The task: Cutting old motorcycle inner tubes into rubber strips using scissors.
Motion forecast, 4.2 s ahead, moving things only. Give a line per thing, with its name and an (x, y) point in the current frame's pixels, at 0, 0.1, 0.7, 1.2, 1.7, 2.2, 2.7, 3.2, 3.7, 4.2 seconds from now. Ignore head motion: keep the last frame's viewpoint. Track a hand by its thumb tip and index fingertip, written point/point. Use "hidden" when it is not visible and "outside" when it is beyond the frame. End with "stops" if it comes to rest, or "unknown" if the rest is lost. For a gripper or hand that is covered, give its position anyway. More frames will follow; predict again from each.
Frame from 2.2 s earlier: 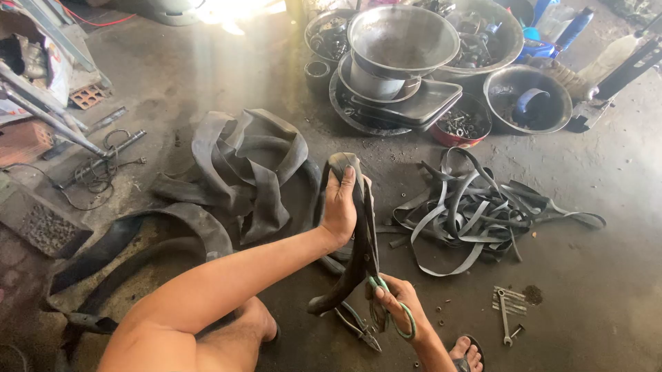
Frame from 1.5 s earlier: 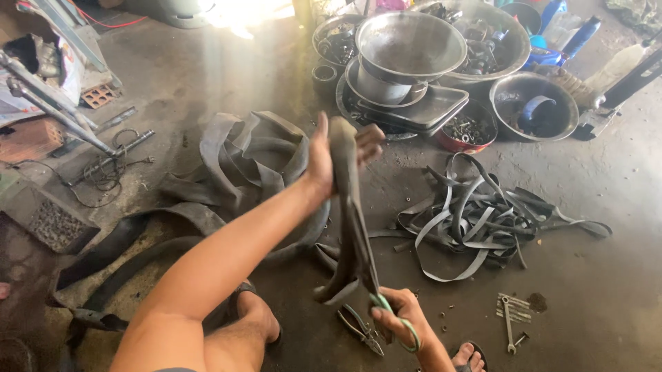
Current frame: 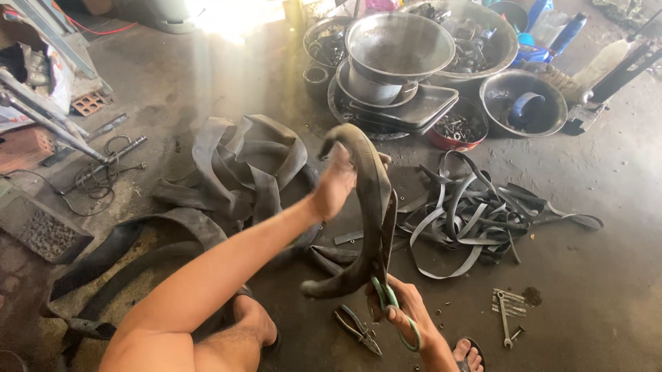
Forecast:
green-handled scissors: (384, 277) (381, 279) (368, 276) (370, 274) (369, 276) (368, 276) (369, 272) stops
black rubber inner tube: (372, 196) (370, 201) (345, 197) (346, 199) (344, 196) (342, 195) (345, 196) (348, 199) (348, 199) (358, 209)
left hand: (337, 145)/(381, 154) (314, 130)/(373, 144) (324, 121)/(324, 108) (319, 122)/(330, 128) (321, 120)/(324, 112) (319, 120)/(324, 115) (333, 134)/(336, 124) (339, 144)/(342, 134) (338, 144)/(342, 135) (354, 166)/(363, 157)
right hand: (389, 309)/(370, 291) (388, 311)/(367, 295) (382, 310)/(355, 285) (385, 307)/(358, 295) (370, 301)/(368, 305) (366, 301)/(372, 306) (366, 298)/(374, 304) (367, 297)/(373, 305) (368, 298)/(374, 306) (369, 296)/(371, 299)

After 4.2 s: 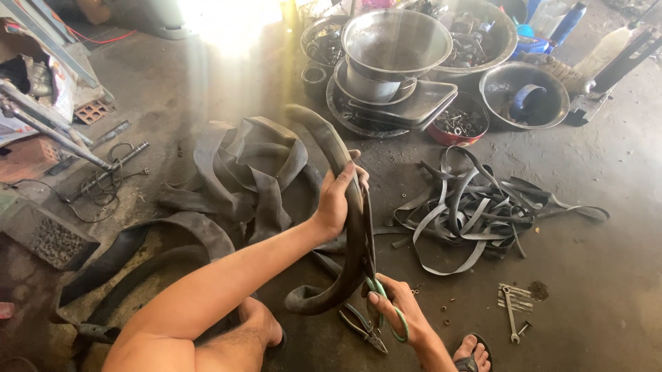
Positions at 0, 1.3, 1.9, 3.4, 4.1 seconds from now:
black rubber inner tube: (355, 207) (361, 223) (360, 223) (351, 226) (351, 225)
left hand: (349, 164)/(358, 155) (351, 186)/(366, 175) (355, 185)/(368, 175) (329, 158)/(353, 171) (332, 155)/(356, 170)
right hand: (368, 294)/(371, 296) (370, 293)/(364, 297) (367, 290)/(370, 299) (372, 286)/(355, 301) (361, 293)/(358, 301)

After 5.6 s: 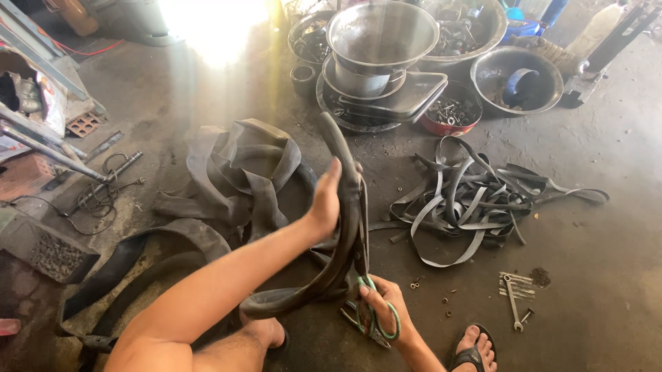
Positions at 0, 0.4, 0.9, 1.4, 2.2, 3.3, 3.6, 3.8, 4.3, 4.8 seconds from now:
black rubber inner tube: (350, 229) (345, 230) (344, 234) (344, 234) (352, 249) (353, 250) (351, 250) (351, 250) (352, 252) (356, 268)
left hand: (334, 159)/(357, 170) (337, 154)/(351, 172) (333, 160)/(351, 177) (332, 158)/(351, 175) (346, 183)/(363, 194) (341, 176)/(357, 191) (340, 177)/(356, 190) (340, 176)/(357, 192) (341, 178)/(358, 194) (356, 196)/(367, 209)

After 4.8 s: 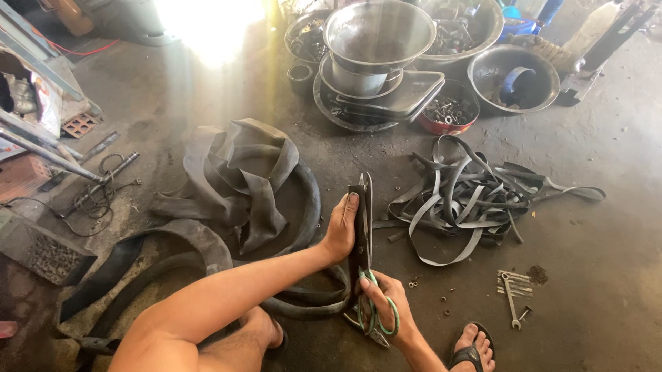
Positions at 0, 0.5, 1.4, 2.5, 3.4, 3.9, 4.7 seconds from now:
green-handled scissors: (366, 263) (376, 257) (404, 239) (532, 68) (463, 172) (415, 163) (507, 145)
black rubber inner tube: (354, 267) (357, 272) (358, 265) (383, 137) (356, 177) (383, 171) (410, 166)
left hand: (353, 194)/(364, 207) (368, 214)/(379, 220) (366, 237)/(384, 210) (350, 211)/(340, 192) (368, 151)/(379, 131) (365, 135)/(373, 139) (362, 212)/(367, 180)
right hand: (363, 279)/(363, 293) (371, 273)/(368, 287) (377, 266)/(380, 253) (505, 22)/(497, 43) (454, 174)/(447, 183) (388, 199)/(391, 189) (478, 140)/(477, 141)

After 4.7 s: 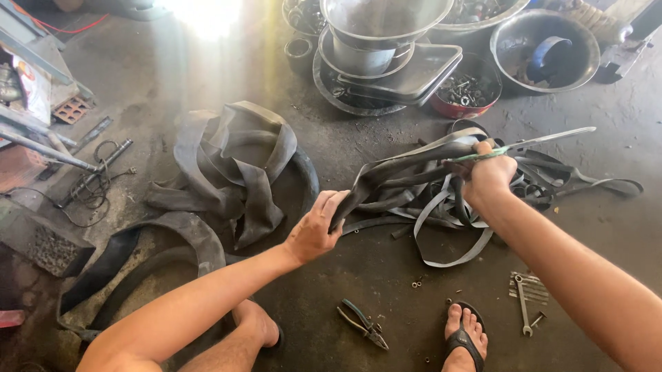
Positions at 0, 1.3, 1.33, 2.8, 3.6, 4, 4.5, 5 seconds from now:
green-handled scissors: (512, 147) (457, 116) (453, 123) (373, 231) (404, 219) (412, 237) (333, 311) (323, 302)
black rubber inner tube: (398, 170) (358, 169) (347, 165) (345, 237) (359, 246) (338, 201) (318, 191) (320, 201)
left hand: (342, 222)/(346, 189) (313, 197)/(312, 189) (311, 203)/(311, 197) (343, 241)/(357, 222) (348, 263)/(365, 234) (335, 235)/(342, 195) (308, 215)/(321, 183) (305, 232)/(322, 194)
right hand: (479, 140)/(478, 141) (446, 116)/(444, 122) (441, 128)/(442, 133) (365, 244)/(354, 239) (374, 242)/(385, 232) (382, 254)/(393, 250) (332, 329)/(320, 328) (320, 325)/(310, 315)

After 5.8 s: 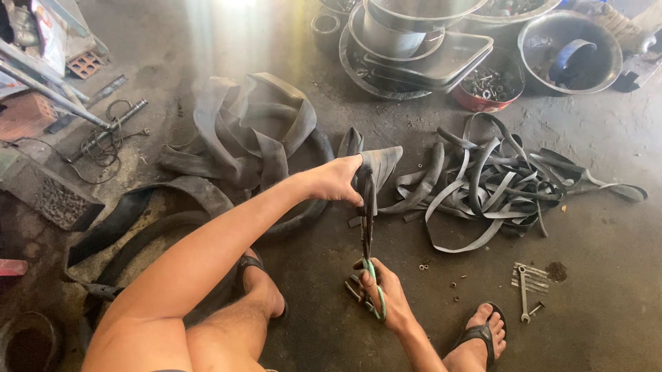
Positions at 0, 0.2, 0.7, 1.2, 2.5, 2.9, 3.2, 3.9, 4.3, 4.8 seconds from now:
left hand: (360, 205)/(367, 170) (360, 205)/(366, 169) (357, 202)/(364, 170) (357, 201)/(366, 166) (363, 214)/(376, 184) (363, 211)/(375, 179) (362, 195)/(373, 168) (366, 217)/(381, 173) (362, 214)/(379, 175) (362, 193)/(374, 167)
right hand: (360, 271)/(357, 271) (361, 270)/(359, 275) (358, 269)/(362, 278) (356, 269)/(361, 282) (364, 267)/(368, 278) (364, 266)/(372, 280) (363, 266)/(371, 280) (365, 266)/(361, 278) stops

